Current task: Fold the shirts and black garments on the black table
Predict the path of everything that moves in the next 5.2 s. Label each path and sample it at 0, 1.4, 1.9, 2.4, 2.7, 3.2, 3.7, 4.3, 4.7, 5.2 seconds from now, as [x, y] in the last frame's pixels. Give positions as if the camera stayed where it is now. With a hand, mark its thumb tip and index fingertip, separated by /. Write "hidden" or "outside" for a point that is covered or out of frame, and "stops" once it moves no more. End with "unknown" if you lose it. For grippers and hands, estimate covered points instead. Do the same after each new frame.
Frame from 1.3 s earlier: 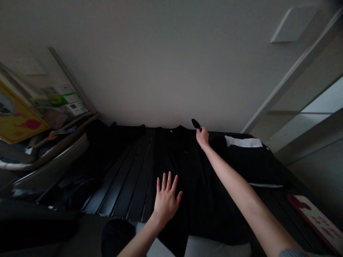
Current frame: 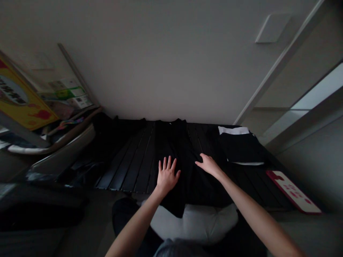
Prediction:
black shirt: [181, 164] [173, 165] [174, 164] [172, 164] [173, 162] [173, 163] [175, 174] [178, 164] [177, 158] [176, 160]
left hand: [180, 171]/[177, 159] [171, 163]/[173, 157] [174, 143]/[177, 140] [166, 145]/[166, 139] [165, 159]/[166, 152] [150, 201]/[164, 188] [157, 212]/[170, 208] [160, 154]/[160, 146] [162, 135]/[163, 138] [160, 136]/[161, 134]
right hand: [197, 162]/[199, 158] [198, 213]/[193, 199] [199, 197]/[196, 191] [195, 209]/[190, 185] [210, 216]/[194, 197] [211, 197]/[193, 190] [205, 211]/[191, 205] [199, 152]/[197, 145] [192, 137]/[193, 133] [191, 134]/[190, 135]

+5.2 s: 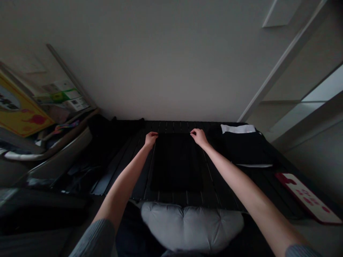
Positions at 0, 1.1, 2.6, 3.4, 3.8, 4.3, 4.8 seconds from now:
black shirt: [176, 161] [177, 160] [243, 148] stops
black shirt with small chest logo: [99, 147] [99, 147] [99, 147] [94, 153] [99, 156] [131, 162] [138, 162]
left hand: [158, 137]/[159, 135] [160, 161]/[158, 152] [163, 155]/[163, 144] [95, 162]/[100, 160] [131, 157]/[133, 155] [181, 175]/[184, 173] [134, 167]/[131, 160]
right hand: [191, 135]/[190, 135] [191, 155]/[192, 153] [197, 158]/[197, 148] [190, 164]/[190, 157] [190, 164]/[190, 158] [194, 159]/[192, 158] [178, 167]/[177, 158]

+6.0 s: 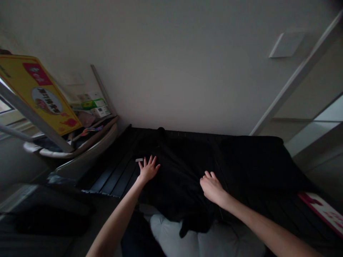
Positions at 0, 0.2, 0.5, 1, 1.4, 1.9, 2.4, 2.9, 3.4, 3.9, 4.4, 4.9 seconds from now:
black shirt with small chest logo: [177, 178] [176, 177] [180, 173] [187, 180] [187, 180] [186, 177] [188, 169] [186, 171] [187, 165] [187, 163] [182, 168] [183, 168]
left hand: [159, 165]/[156, 157] [166, 152]/[162, 149] [184, 157]/[176, 146] [172, 161]/[169, 155] [165, 167]/[158, 160] [170, 142]/[163, 140] [171, 137]/[164, 134] [170, 137]/[165, 134] [167, 135]/[161, 132] [164, 131]/[161, 129] [162, 155]/[161, 148] [162, 169]/[163, 162]
right hand: [207, 187]/[201, 186] [195, 204]/[188, 197] [183, 183]/[182, 186] [190, 138]/[192, 132] [195, 147]/[191, 142] [217, 166]/[213, 165] [219, 175]/[226, 179] [206, 146]/[206, 145] [205, 141]/[207, 135] [231, 144]/[230, 143] [220, 161]/[219, 155] [209, 188]/[203, 175]

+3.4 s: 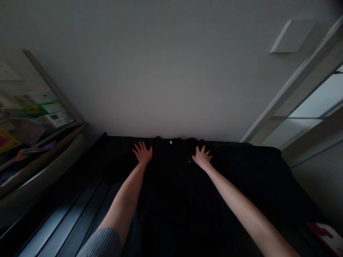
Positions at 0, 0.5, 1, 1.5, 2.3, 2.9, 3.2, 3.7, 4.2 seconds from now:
black shirt with small chest logo: [174, 193] [173, 193] [166, 200] [165, 204] [169, 215] [169, 201] [169, 203] [169, 199] [182, 209]
left hand: [151, 147]/[143, 143] [147, 143]/[143, 139] [142, 179]/[142, 167] [139, 205]/[142, 191] [110, 209]/[112, 197] [117, 170]/[112, 167] [119, 170]/[114, 165] [120, 169]/[118, 159] [168, 164]/[172, 150]
right hand: [195, 154]/[197, 146] [226, 161]/[224, 157] [214, 181]/[212, 171] [204, 242]/[195, 216] outside [200, 211]/[197, 197] stops

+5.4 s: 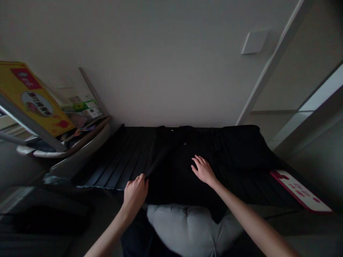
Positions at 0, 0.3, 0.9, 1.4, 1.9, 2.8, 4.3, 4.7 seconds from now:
black shirt with small chest logo: [181, 168] [183, 169] [182, 166] [183, 164] [187, 166] [187, 158] [173, 173] [176, 172]
left hand: [147, 180]/[146, 182] [172, 191]/[174, 188] [173, 182]/[171, 174] [185, 196]/[185, 202] [174, 154]/[176, 151] [190, 138]/[189, 136] [166, 155]/[166, 148] [177, 147]/[175, 139]
right hand: [193, 166]/[193, 159] [193, 166]/[192, 159] [193, 165]/[192, 159] [193, 165]/[192, 159] [211, 144]/[211, 139] [211, 134]/[211, 135] [176, 140]/[176, 135] [193, 167]/[192, 162]

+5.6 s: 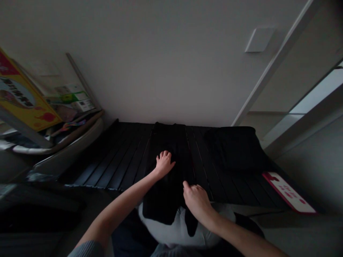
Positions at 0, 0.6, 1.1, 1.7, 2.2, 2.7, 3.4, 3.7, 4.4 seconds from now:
black shirt with small chest logo: [170, 171] [168, 170] [167, 173] [162, 174] [164, 172] [164, 174] [163, 172] [162, 174] [168, 167]
left hand: [173, 161]/[171, 156] [161, 159]/[160, 158] [156, 185]/[154, 176] [134, 194]/[137, 191] [133, 207]/[146, 190] [139, 210]/[152, 190] [130, 199]/[145, 191] [133, 197]/[148, 193] [149, 175]/[151, 163]
right hand: [188, 189]/[184, 187] [180, 187]/[181, 188] [163, 170]/[167, 158] [164, 182]/[160, 171] [181, 196]/[182, 193] [176, 195]/[176, 196] [187, 199]/[171, 199] [180, 212]/[169, 213] [188, 168]/[186, 161]

